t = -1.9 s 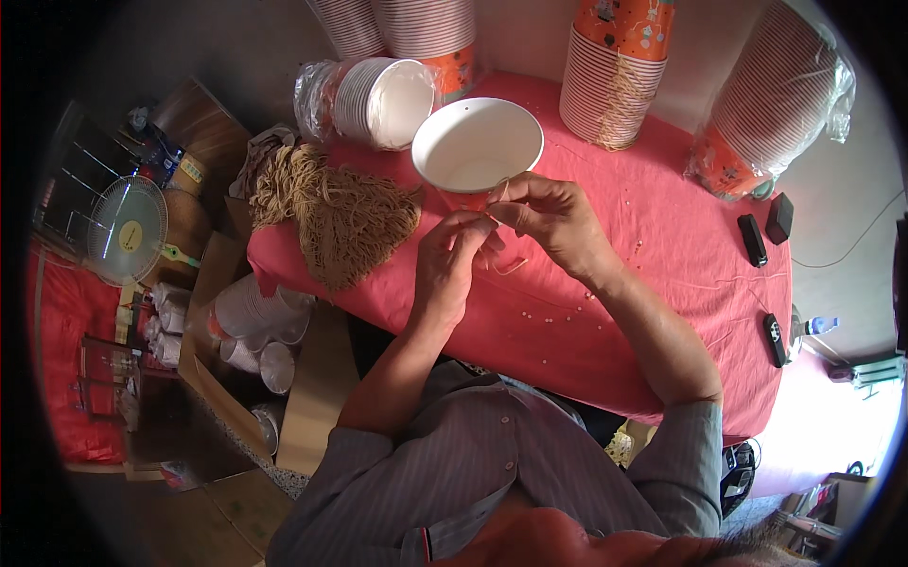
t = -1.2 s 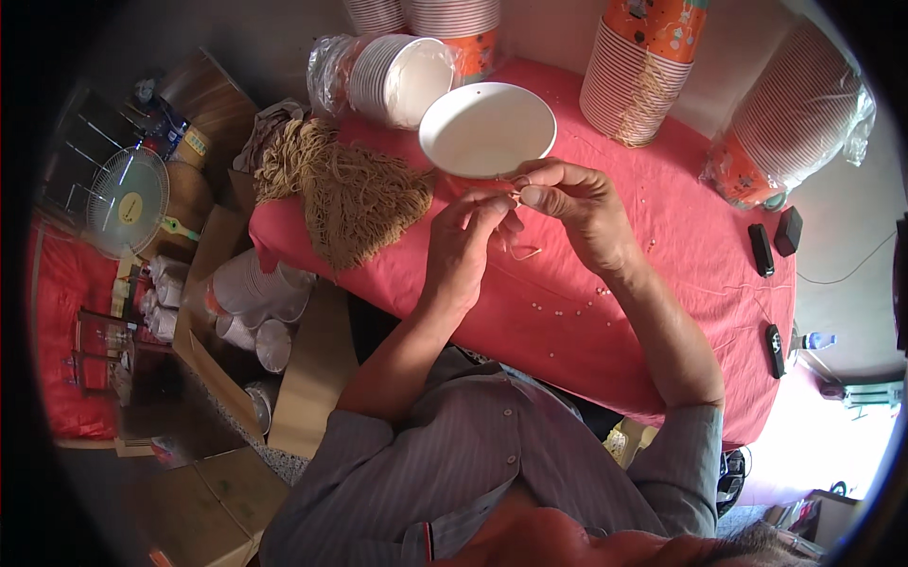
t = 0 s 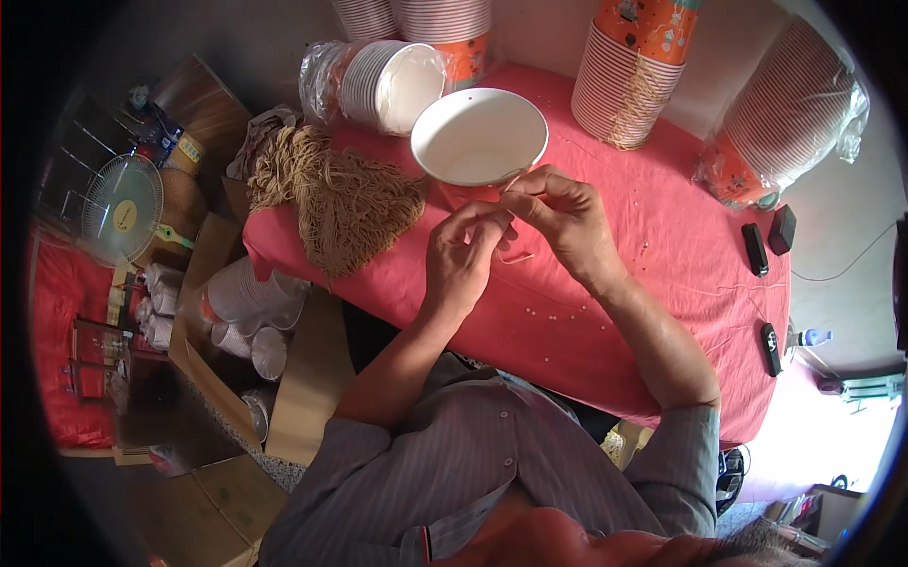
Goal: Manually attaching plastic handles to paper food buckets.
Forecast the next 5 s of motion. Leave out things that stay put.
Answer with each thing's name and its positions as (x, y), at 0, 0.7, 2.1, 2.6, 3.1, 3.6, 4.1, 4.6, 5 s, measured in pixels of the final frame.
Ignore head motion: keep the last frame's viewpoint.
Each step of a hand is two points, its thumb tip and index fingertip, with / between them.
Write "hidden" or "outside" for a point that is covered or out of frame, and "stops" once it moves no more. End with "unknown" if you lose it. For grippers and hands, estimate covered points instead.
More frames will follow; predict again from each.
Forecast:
orange paper bucket: (480, 147) (480, 147) (480, 151) (488, 143) (494, 164) (498, 185) (481, 179) (473, 183) (492, 202)
tan string handle: (505, 210) (510, 211) (493, 211) (485, 185) (500, 151) (507, 193) (471, 140) (460, 130) (491, 134)
left hand: (499, 214)/(509, 216) (502, 221)/(512, 219) (486, 241)/(488, 233) (502, 174)/(499, 173) (502, 150)/(504, 157) (512, 169)/(501, 181) (457, 103)/(469, 129) (414, 82)/(442, 107) (461, 102)/(467, 123)
right hand: (511, 201)/(505, 192) (517, 196)/(512, 190) (545, 181)/(538, 163) (504, 183)/(496, 166) (519, 175)/(509, 163) (513, 190)/(508, 173) (513, 220)/(510, 210) (525, 224)/(527, 215) (581, 223)/(560, 217)

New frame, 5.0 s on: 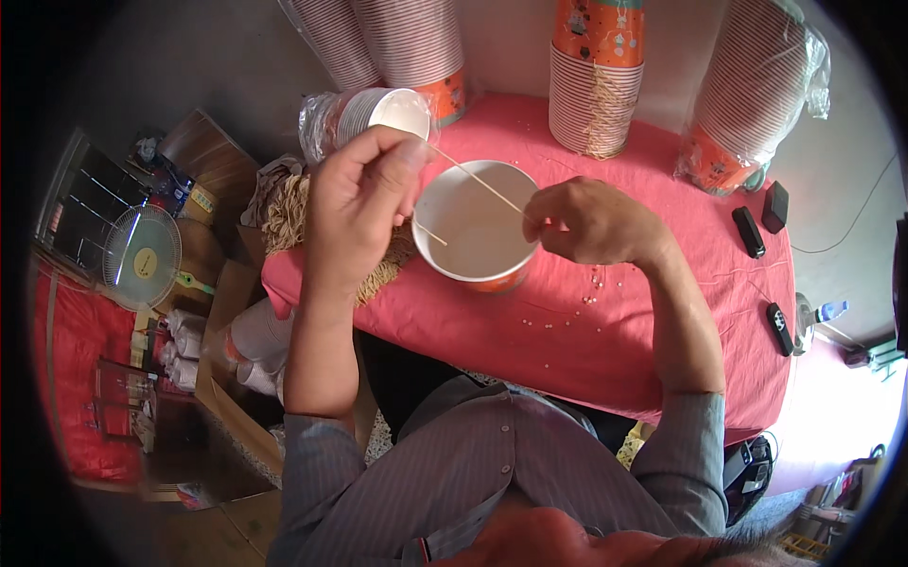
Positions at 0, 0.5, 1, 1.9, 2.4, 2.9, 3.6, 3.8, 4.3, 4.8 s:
orange paper bucket: (477, 225) (490, 214) (479, 213) (482, 224) (491, 229) (520, 233) (526, 233) (523, 224) stops
tan string handle: (457, 166) (526, 248) (537, 236) (526, 222) (513, 238) (528, 208) (519, 217) (536, 216) (531, 226) (530, 226)
left hand: (418, 145)/(430, 160) (523, 245)/(520, 232) (543, 266)/(541, 245) (557, 285)/(560, 267) (416, 218)/(413, 221) (461, 246)/(466, 269) (479, 276)/(473, 225) (473, 274)/(462, 227) (467, 284)/(453, 233) (470, 284)/(458, 233)
right hand: (556, 232)/(537, 230) (504, 203)/(482, 209) (502, 196)/(491, 193) (511, 184)/(507, 174) (494, 204)/(487, 181) (515, 199)/(504, 189) (516, 219)/(506, 211) (507, 234)/(497, 227) (493, 249)/(486, 249) (491, 251)/(485, 253)

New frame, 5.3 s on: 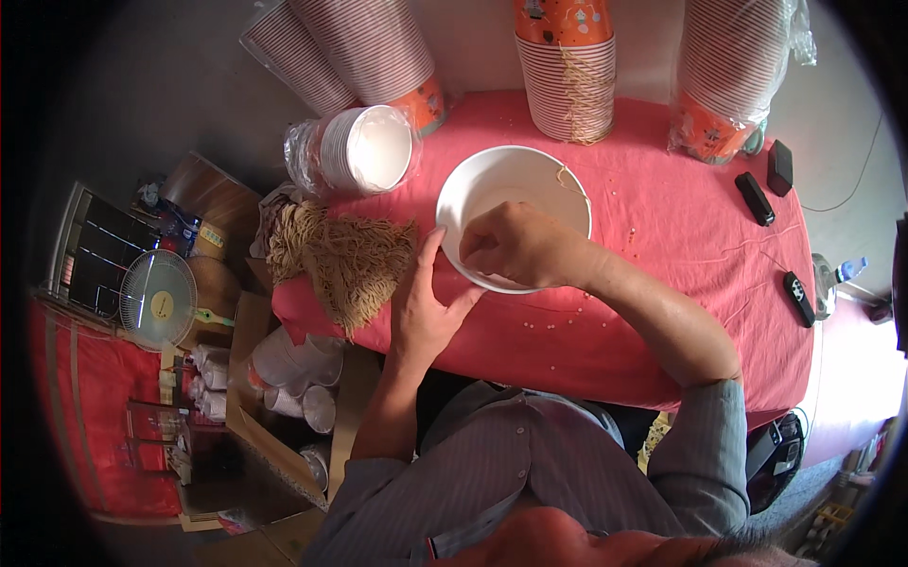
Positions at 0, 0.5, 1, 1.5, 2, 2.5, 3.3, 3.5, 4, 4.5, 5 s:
tan string handle: (525, 213) (525, 216) (476, 238) (459, 245) (454, 223) (470, 237) (467, 232) (462, 228) (486, 204) (455, 242) (468, 251)
left hand: (480, 289)/(443, 232) (455, 280)/(451, 260) (426, 271)/(432, 274) (440, 256)/(440, 251) (453, 247)/(455, 240) (439, 230)/(445, 232) (445, 236)/(452, 238) (449, 235)/(455, 237) (444, 234)/(452, 236) (446, 244)/(460, 241) (454, 250)/(464, 246)
right hand: (478, 259)/(474, 257) (477, 259)/(472, 260) (487, 248)/(474, 246) (456, 266)/(447, 252) (457, 236)/(455, 236) (483, 224)/(470, 204) (485, 244)/(490, 233) (481, 236)/(479, 228) (505, 193)/(508, 191) (467, 247)/(455, 239) (460, 244)/(457, 236)

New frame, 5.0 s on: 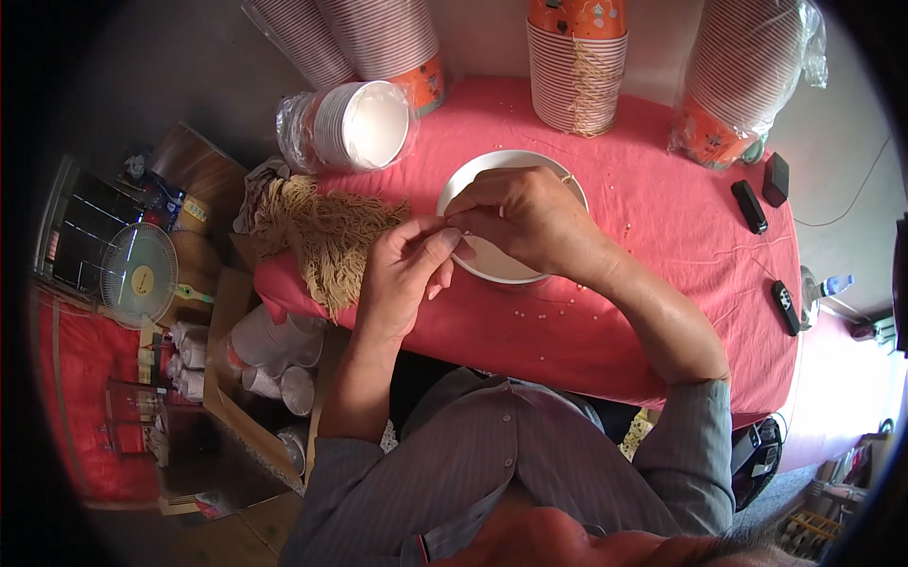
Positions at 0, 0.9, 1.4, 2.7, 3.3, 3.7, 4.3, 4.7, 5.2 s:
left hand: (452, 233)/(462, 229) (439, 224)/(448, 234) (449, 232)/(456, 236) (458, 244)/(463, 241) (455, 245)/(469, 242) (441, 248)/(460, 247) (444, 252)/(464, 251) (436, 251)/(452, 256) (418, 246)/(433, 239)
right hand: (460, 226)/(457, 218) (485, 219)/(472, 208) (481, 216)/(473, 210) (483, 229)/(474, 217) (487, 237)/(477, 221) (488, 238)/(476, 224) (486, 238)/(477, 221) (499, 219)/(490, 205) (499, 210)/(486, 198)

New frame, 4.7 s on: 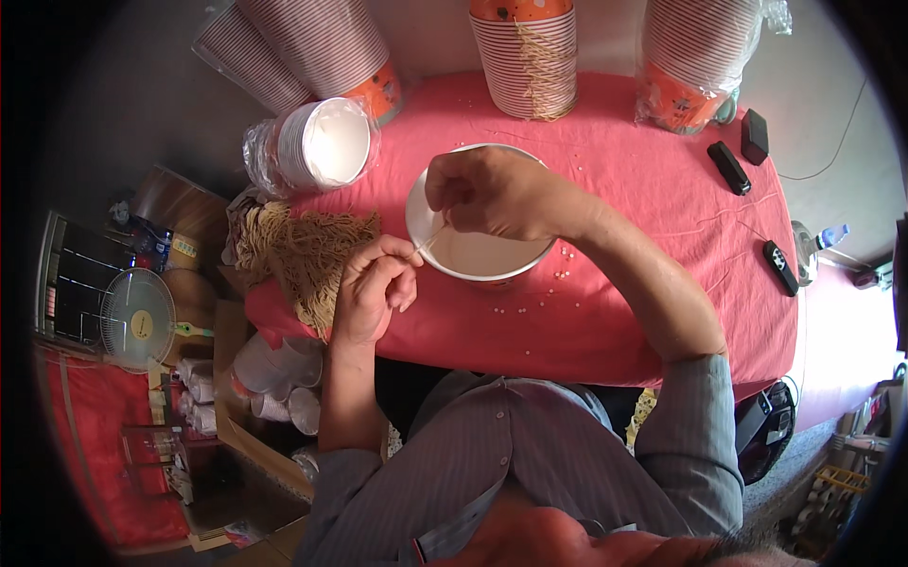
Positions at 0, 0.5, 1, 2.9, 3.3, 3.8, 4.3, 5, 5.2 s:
orange paper bucket: (482, 217) (481, 216) (484, 223) (466, 227) (467, 222) (467, 222) (473, 225) (400, 190) (400, 190)
tan string handle: (436, 235) (436, 227) (441, 218) (460, 161) (459, 194) (473, 213) (483, 261) (430, 227) (427, 227)
left hand: (402, 261)/(418, 263) (385, 258)/(398, 249) (443, 237)/(431, 220) (397, 248)/(399, 243) (400, 257)/(403, 242) (435, 245)/(436, 233) (443, 292)/(435, 273) (412, 252)/(402, 239) (401, 238)/(391, 220)
right hand: (458, 220)/(446, 208) (455, 211)/(441, 201) (448, 222)/(435, 211) (498, 106)/(499, 124) (495, 138)/(494, 143) (508, 187)/(504, 187) (531, 205)/(533, 201) (475, 239)/(462, 235) (479, 234)/(469, 229)

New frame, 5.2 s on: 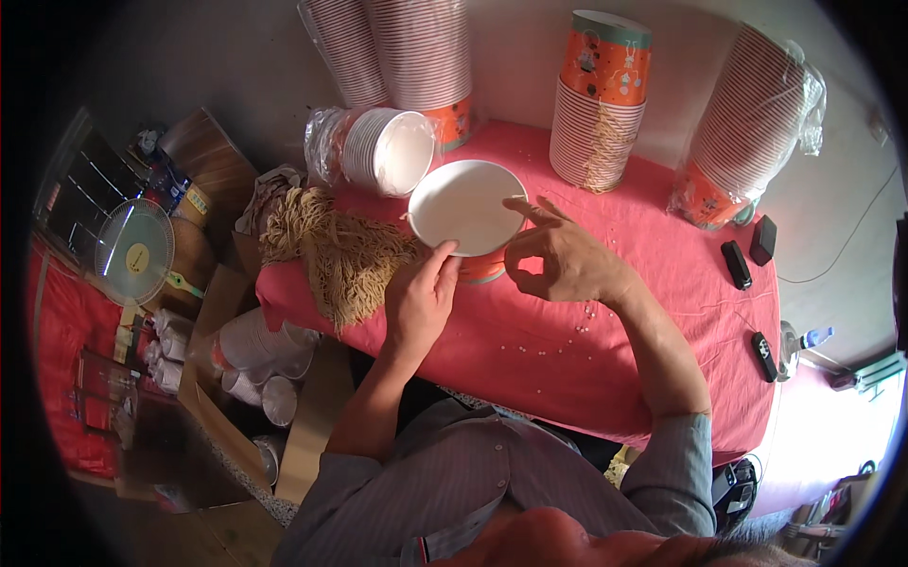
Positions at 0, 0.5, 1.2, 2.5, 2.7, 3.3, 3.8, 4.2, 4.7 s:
orange paper bucket: (468, 220) (466, 220) (459, 231) (486, 224) (499, 210) (490, 231) (494, 205) (508, 192) (628, 5)
tan string handle: (482, 259) (497, 254) (489, 265) (490, 242) (497, 237) (503, 187) (512, 149) (548, 227) (615, 52)
left hand: (454, 262)/(450, 244) (483, 267)/(482, 251) (472, 282)/(468, 263) (473, 246)/(477, 236) (473, 244)/(474, 229) (437, 259)/(434, 234) (477, 210)/(481, 199) (455, 218)/(450, 198) (434, 307)/(434, 293)
right hand: (527, 278)/(519, 271) (522, 206)/(539, 188) (521, 207)/(520, 220) (514, 254)/(496, 234) (518, 240)/(513, 228) (538, 192)/(533, 200) (514, 224)/(525, 207) (541, 189)/(552, 186) outside/(661, 12)

